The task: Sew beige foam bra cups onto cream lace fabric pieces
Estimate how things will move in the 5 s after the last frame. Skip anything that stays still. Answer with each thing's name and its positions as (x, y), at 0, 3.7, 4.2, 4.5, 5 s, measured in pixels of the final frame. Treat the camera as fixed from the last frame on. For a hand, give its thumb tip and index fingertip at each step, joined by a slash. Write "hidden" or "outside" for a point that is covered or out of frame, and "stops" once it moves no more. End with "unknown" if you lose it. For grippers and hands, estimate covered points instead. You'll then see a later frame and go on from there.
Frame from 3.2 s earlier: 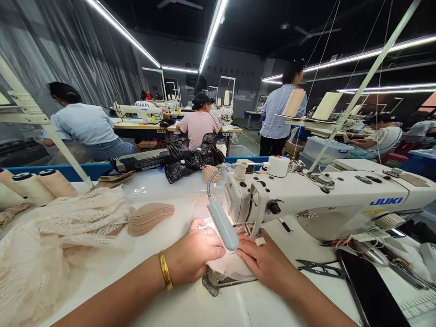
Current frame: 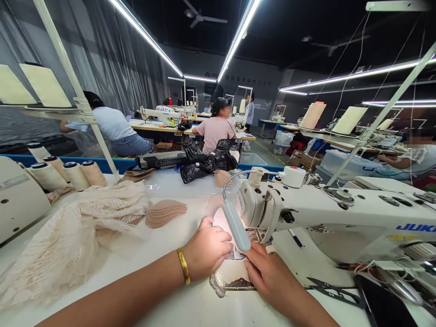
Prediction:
cream lace fabric piece: hidden (82, 211) (92, 200) (124, 264) outside
left hand: (228, 253)/(229, 255) (66, 166)/(65, 169) (79, 146)/(78, 148) (126, 246)/(146, 211) outside/(194, 296)

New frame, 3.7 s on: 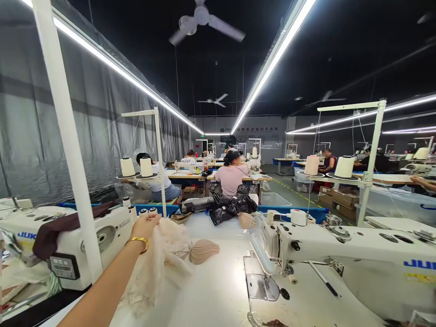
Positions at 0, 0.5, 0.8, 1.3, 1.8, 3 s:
cream lace fabric piece: (162, 241) (178, 230) (203, 267) outside (210, 291) (229, 317)
black thread snips: outside outside outside outside outside (338, 326)
left hand: (160, 210)/(157, 212) (179, 199)/(173, 200) (207, 253)/(208, 238) outside/(244, 298) (188, 242)/(193, 236) (245, 317)/(243, 303)

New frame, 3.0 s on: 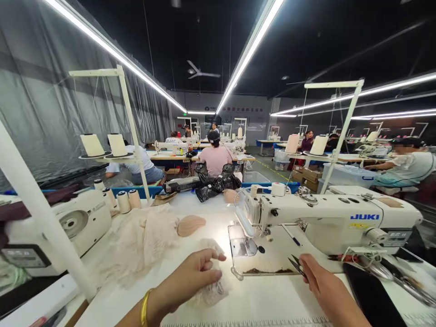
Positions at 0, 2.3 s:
cream lace fabric piece: (213, 277) (224, 303)
black thread snips: (298, 267) (304, 281)
left hand: (228, 275)/(226, 265) (230, 266)/(216, 272)
right hand: (301, 264)/(297, 268) (238, 264)/(240, 279)

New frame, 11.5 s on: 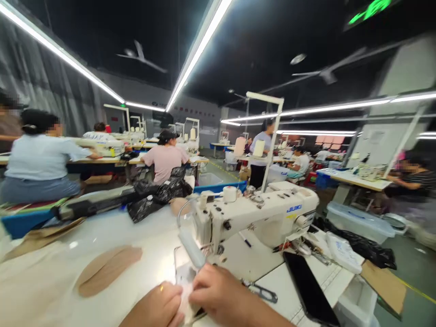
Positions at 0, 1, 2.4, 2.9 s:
cream lace fabric piece: (185, 307) (192, 294) (199, 293) (199, 292)
right hand: (197, 301)/(198, 302) (210, 296)/(207, 311) (214, 283)/(206, 293) (215, 284)/(206, 293)

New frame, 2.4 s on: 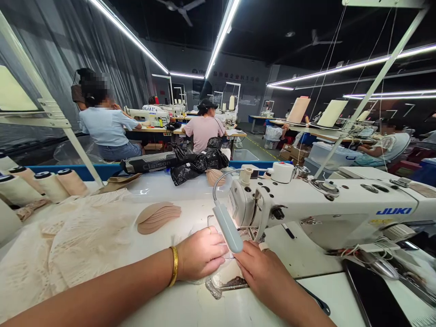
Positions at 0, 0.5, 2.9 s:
cream lace fabric piece: (228, 263) (227, 262) outside
left hand: (224, 257)/(230, 256) (224, 257)/(228, 257) outside/(174, 321)
right hand: (244, 260)/(235, 265) (244, 261)/(234, 265) outside

